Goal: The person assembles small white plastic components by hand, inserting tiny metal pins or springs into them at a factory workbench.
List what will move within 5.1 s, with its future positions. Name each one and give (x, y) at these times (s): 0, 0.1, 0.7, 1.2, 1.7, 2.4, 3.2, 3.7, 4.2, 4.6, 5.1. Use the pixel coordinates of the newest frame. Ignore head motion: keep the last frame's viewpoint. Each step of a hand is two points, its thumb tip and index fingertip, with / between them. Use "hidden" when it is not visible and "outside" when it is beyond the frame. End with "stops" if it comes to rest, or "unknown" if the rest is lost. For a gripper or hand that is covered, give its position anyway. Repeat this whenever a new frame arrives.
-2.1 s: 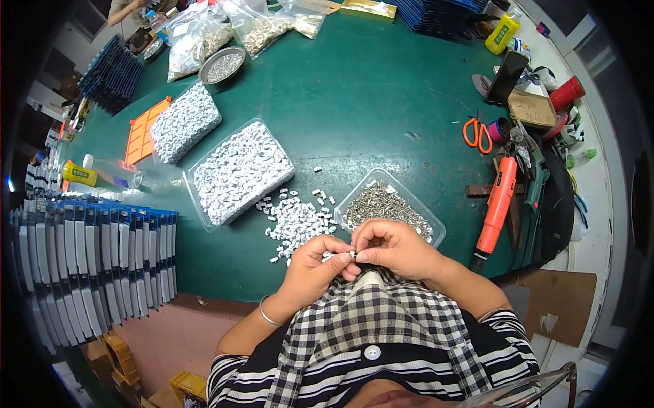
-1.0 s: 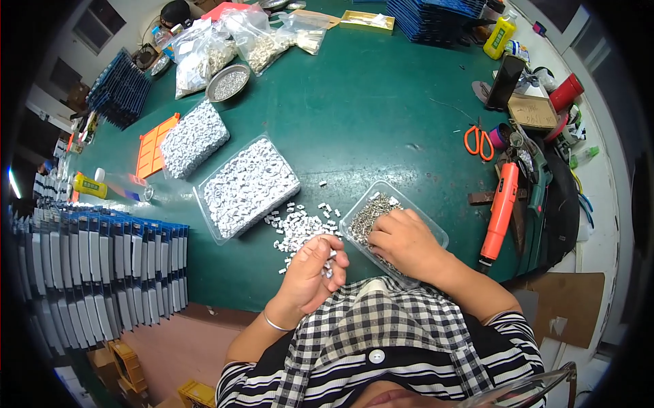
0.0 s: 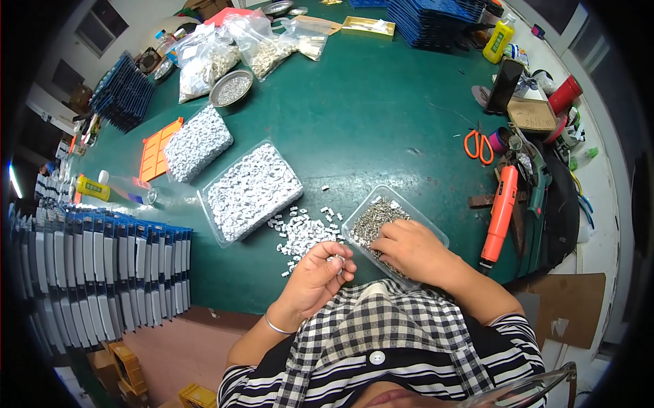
small white plastic piece: (340, 258) (344, 259) (347, 259) (354, 264) (355, 259) (347, 252) hidden hidden hidden hidden hidden
left hand: (340, 258)/(343, 253) (342, 260)/(346, 254) (345, 263)/(348, 254) (351, 268)/(353, 257) (353, 264)/(354, 255) (342, 255)/(347, 246) (330, 246)/(344, 243) (340, 250)/(345, 250) (350, 252)/(353, 252) (347, 248)/(357, 251) (352, 263)/(359, 260)
right hand: (384, 255)/(381, 249) (384, 254)/(383, 249) (387, 247)/(391, 242) (369, 264)/(367, 263) (364, 266)/(363, 263) (363, 264)/(362, 249) (388, 247)/(390, 241) (393, 246)/(388, 241) (365, 260)/(365, 255) (365, 261)/(363, 257) (364, 266)/(363, 260)

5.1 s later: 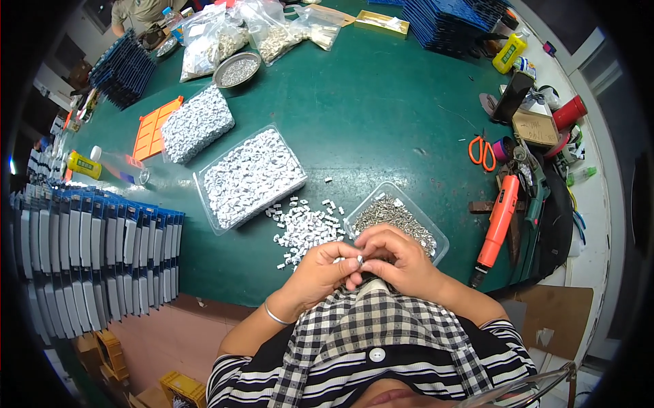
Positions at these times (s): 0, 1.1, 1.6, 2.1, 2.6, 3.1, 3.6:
small white plastic piece: hidden hidden hidden (351, 253) (356, 260) (359, 280) (356, 287)
handful of white plastic pieces: hidden (313, 260) (324, 258) (335, 256) (336, 259) (338, 273) (338, 281)
left hand: (353, 259)/(359, 257) (314, 236)/(320, 222) (334, 238)/(347, 253) (349, 257)/(357, 245) (350, 260)/(353, 256) (357, 282)/(343, 270) (354, 291)/(344, 280)
right hand: (366, 264)/(365, 258) (387, 245)/(383, 223) (395, 238)/(395, 232) (372, 263)/(370, 259) (367, 268)/(365, 263) (364, 284)/(359, 277) (361, 293)/(360, 283)

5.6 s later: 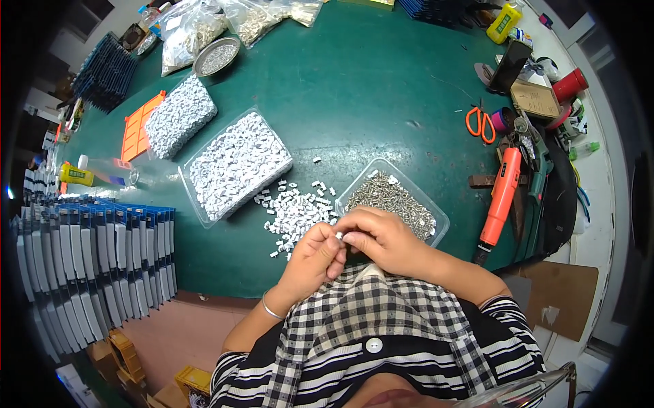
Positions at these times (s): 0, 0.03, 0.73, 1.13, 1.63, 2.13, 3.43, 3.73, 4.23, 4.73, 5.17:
small white plastic piece: hidden hidden hidden (328, 234) (333, 235) (336, 235) (349, 240) (354, 246) hidden hidden hidden
handful of white plastic pieces: hidden hidden (312, 250) (330, 254) (329, 253) hidden hidden hidden hidden (310, 246) (335, 241)
left hand: (330, 239)/(336, 245) (326, 236)/(333, 242) (304, 224)/(315, 222) (330, 230)/(347, 217) (330, 230)/(341, 228) (334, 236)/(337, 226) (339, 240)/(347, 234) (345, 247)/(353, 240) (306, 221)/(310, 210) (299, 216)/(314, 216) (344, 238)/(350, 224)
right hand: (348, 245)/(344, 235) (349, 243)/(343, 230) (383, 228)/(383, 223) (382, 224)/(386, 221) (384, 218)/(386, 214) (381, 236)/(380, 229) (360, 243)/(358, 240) (361, 248)/(362, 241) (360, 233)/(365, 224) (381, 228)/(378, 220) (391, 220)/(389, 212)

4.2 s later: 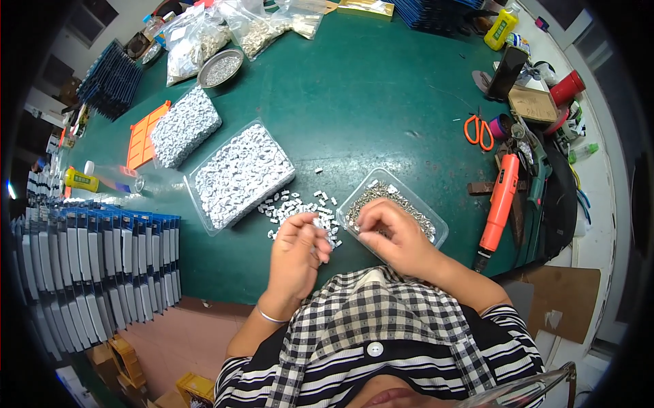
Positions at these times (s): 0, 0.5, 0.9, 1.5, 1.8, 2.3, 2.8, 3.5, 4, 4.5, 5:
small white plastic piece: hidden hidden (345, 244) (352, 250) (352, 246) (358, 257) hidden hidden hidden hidden hidden
small white plastic piece: hidden hidden hidden hidden hidden hidden hidden hidden (349, 249) (352, 252) (336, 235)
handful of white plastic pieces: hidden (314, 253) (338, 248) (339, 250) (336, 249) (335, 254) (328, 258) (330, 257) hidden hidden hidden
left hand: (310, 229)/(314, 218) (303, 224)/(318, 225) (346, 245)/(352, 232) (354, 254)/(353, 243) (348, 251)/(349, 240) (351, 257)/(352, 249) (324, 234)/(329, 226) (335, 237)/(348, 222) (344, 248)/(351, 241) (344, 250)/(349, 242) (323, 233)/(329, 229)
right hand: (362, 241)/(367, 232) (383, 236)/(380, 229) (392, 228)/(391, 220) (367, 252)/(363, 248) (361, 252)/(359, 247) (360, 262)/(361, 249) (380, 236)/(381, 230) (385, 235)/(387, 229) (364, 253)/(362, 248) (362, 256)/(361, 251) (357, 248)/(358, 231)

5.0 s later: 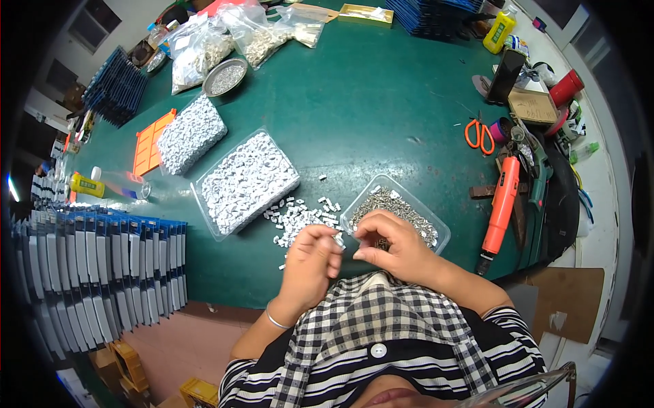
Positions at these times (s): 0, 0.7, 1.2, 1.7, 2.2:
left hand: (327, 238)/(332, 234) (337, 240)/(357, 238) (352, 257)/(350, 252) (359, 266)/(353, 259) (351, 257)/(349, 251)
right hand: (360, 252)/(361, 236) (391, 230)/(385, 222) (370, 260)/(367, 255) (367, 266)/(364, 263) (364, 260)/(361, 258)

